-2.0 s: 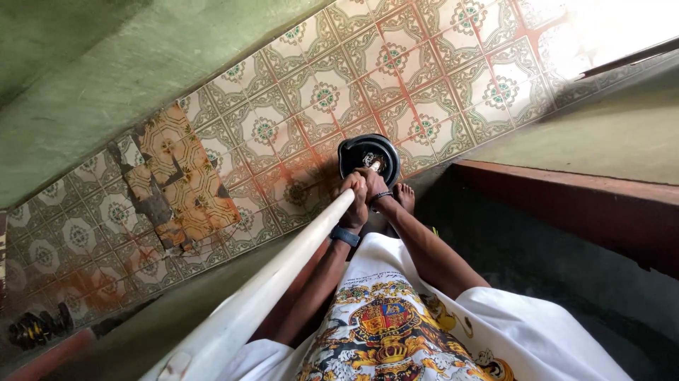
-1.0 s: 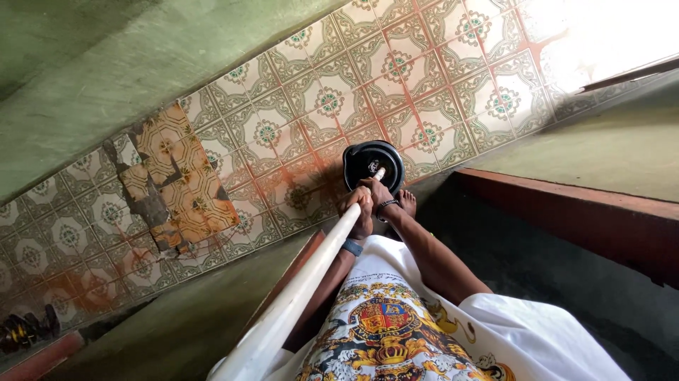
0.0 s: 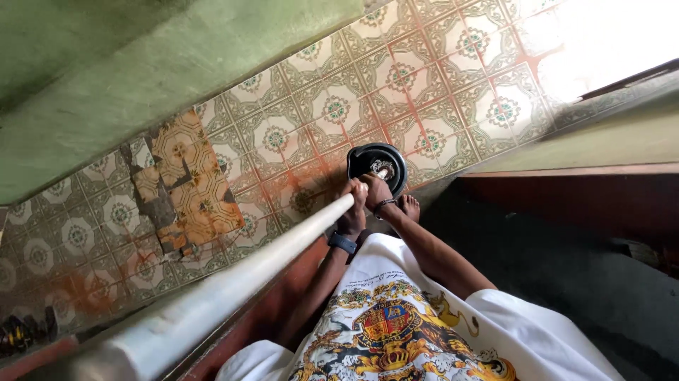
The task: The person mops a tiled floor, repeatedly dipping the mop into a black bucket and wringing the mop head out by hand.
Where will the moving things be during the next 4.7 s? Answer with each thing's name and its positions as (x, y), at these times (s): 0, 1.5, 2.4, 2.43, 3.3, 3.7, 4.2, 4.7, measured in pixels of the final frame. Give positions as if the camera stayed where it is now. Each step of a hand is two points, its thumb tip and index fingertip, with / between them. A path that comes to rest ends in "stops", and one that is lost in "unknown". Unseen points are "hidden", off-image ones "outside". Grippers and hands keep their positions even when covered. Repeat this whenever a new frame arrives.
string mop with white handle: (358, 193) (370, 180) (363, 182) (363, 183) (345, 183) (297, 153) (268, 125) (311, 146)
left hand: (363, 186)/(366, 194) (382, 162)/(380, 171) (373, 167)/(372, 173) (373, 167)/(372, 174) (350, 177)/(345, 192) (278, 139)/(284, 148) (246, 136)/(244, 148) (321, 172)/(316, 167)
right hand: (358, 186)/(359, 179) (363, 180)/(365, 173) (358, 187)/(361, 175) (358, 186)/(361, 174) (346, 176)/(351, 175) (302, 150)/(310, 148) (269, 126)/(275, 119) (312, 162)/(311, 156)

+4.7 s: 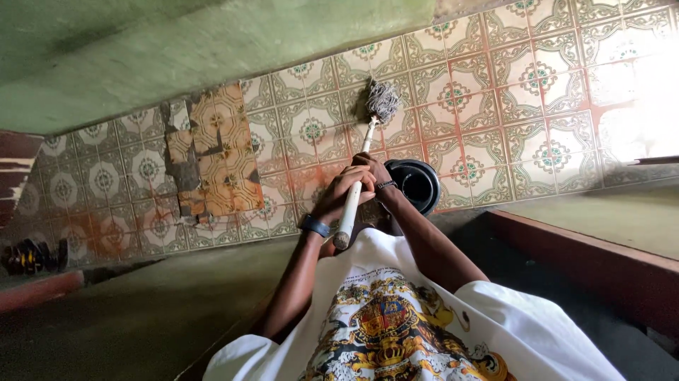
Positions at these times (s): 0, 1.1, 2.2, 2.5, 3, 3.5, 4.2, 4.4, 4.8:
string mop with white handle: (362, 161) (298, 142) (232, 123) (261, 106) (229, 115) (150, 150) (120, 154) (138, 142) (188, 125)
left hand: (370, 194)/(366, 188) (268, 165)/(282, 151) (205, 157)/(212, 138) (241, 136)/(247, 111) (207, 141)/(217, 123) (123, 177)/(130, 160) (102, 187)/(105, 164) (109, 173)/(119, 151) (178, 150)/(181, 145)
right hand: (355, 173)/(355, 168) (293, 161)/(292, 154) (234, 153)/(234, 148) (267, 126)/(262, 120) (232, 132)/(229, 120) (162, 170)/(161, 157) (122, 174)/(121, 169) (141, 164)/(140, 159) (187, 134)/(185, 136)

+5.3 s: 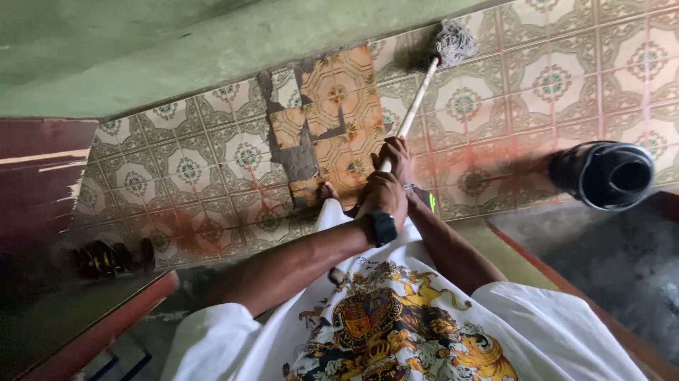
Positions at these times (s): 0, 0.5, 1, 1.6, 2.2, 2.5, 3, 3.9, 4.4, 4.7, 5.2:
string mop with white handle: (399, 142) (290, 176) (268, 190) (353, 176) (482, 183) (464, 191) (379, 171) (353, 183) (408, 246) (420, 248) (383, 216)
left hand: (391, 196)/(378, 174) (284, 226)/(274, 216) (272, 235)/(261, 224) (339, 217)/(342, 207) (490, 250)/(489, 240) (451, 265)/(449, 265) (340, 242)/(335, 237) (310, 252)/(308, 248) (352, 284)/(359, 282) (376, 284)/(387, 280) (335, 256)/(343, 252)
right hand: (374, 154)/(384, 155) (279, 196)/(286, 192) (266, 210)/(268, 207) (345, 188)/(344, 186) (481, 214)/(481, 200) (458, 188)/(465, 182) (368, 162)/(374, 164) (346, 180)/(348, 181) (401, 230)/(404, 233) (409, 237)/(414, 235) (378, 207)/(381, 198)

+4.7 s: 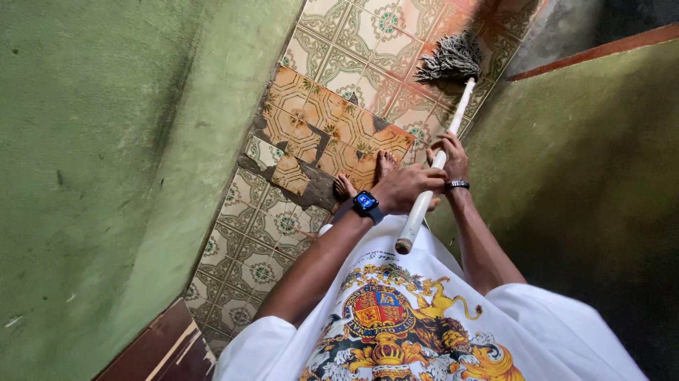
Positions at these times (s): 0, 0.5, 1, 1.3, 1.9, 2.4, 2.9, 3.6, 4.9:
string mop with white handle: (447, 143) (394, 152) (289, 195) (254, 230) (244, 244) (279, 205) (308, 134) (264, 252) (257, 321)
left hand: (436, 202)/(442, 191) (380, 214)/(384, 205) (281, 261)/(281, 253) (251, 298)/(250, 293) (258, 301)/(255, 302) (297, 255)/(298, 251) (334, 183)/(326, 174) (292, 303)/(282, 296) outside
right hand: (435, 147)/(438, 141) (392, 154)/(386, 145) (299, 193)/(292, 188) (276, 221)/(265, 222) (273, 240)/(265, 241) (296, 206)/(295, 206) (325, 132)/(316, 133) (286, 245)/(269, 247) (280, 303)/(277, 302)

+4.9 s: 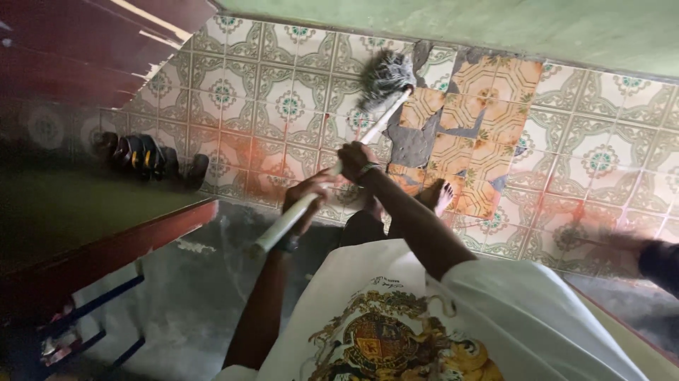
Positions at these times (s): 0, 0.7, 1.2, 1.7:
string mop with white handle: (352, 153) (440, 172) (451, 184) (369, 159)
left hand: (325, 198)/(328, 197) (425, 214)/(420, 210) (423, 229)/(422, 225) (356, 218)/(353, 214)
right hand: (343, 163)/(344, 159) (420, 180)/(422, 174) (434, 187)/(434, 182) (358, 184)/(354, 166)

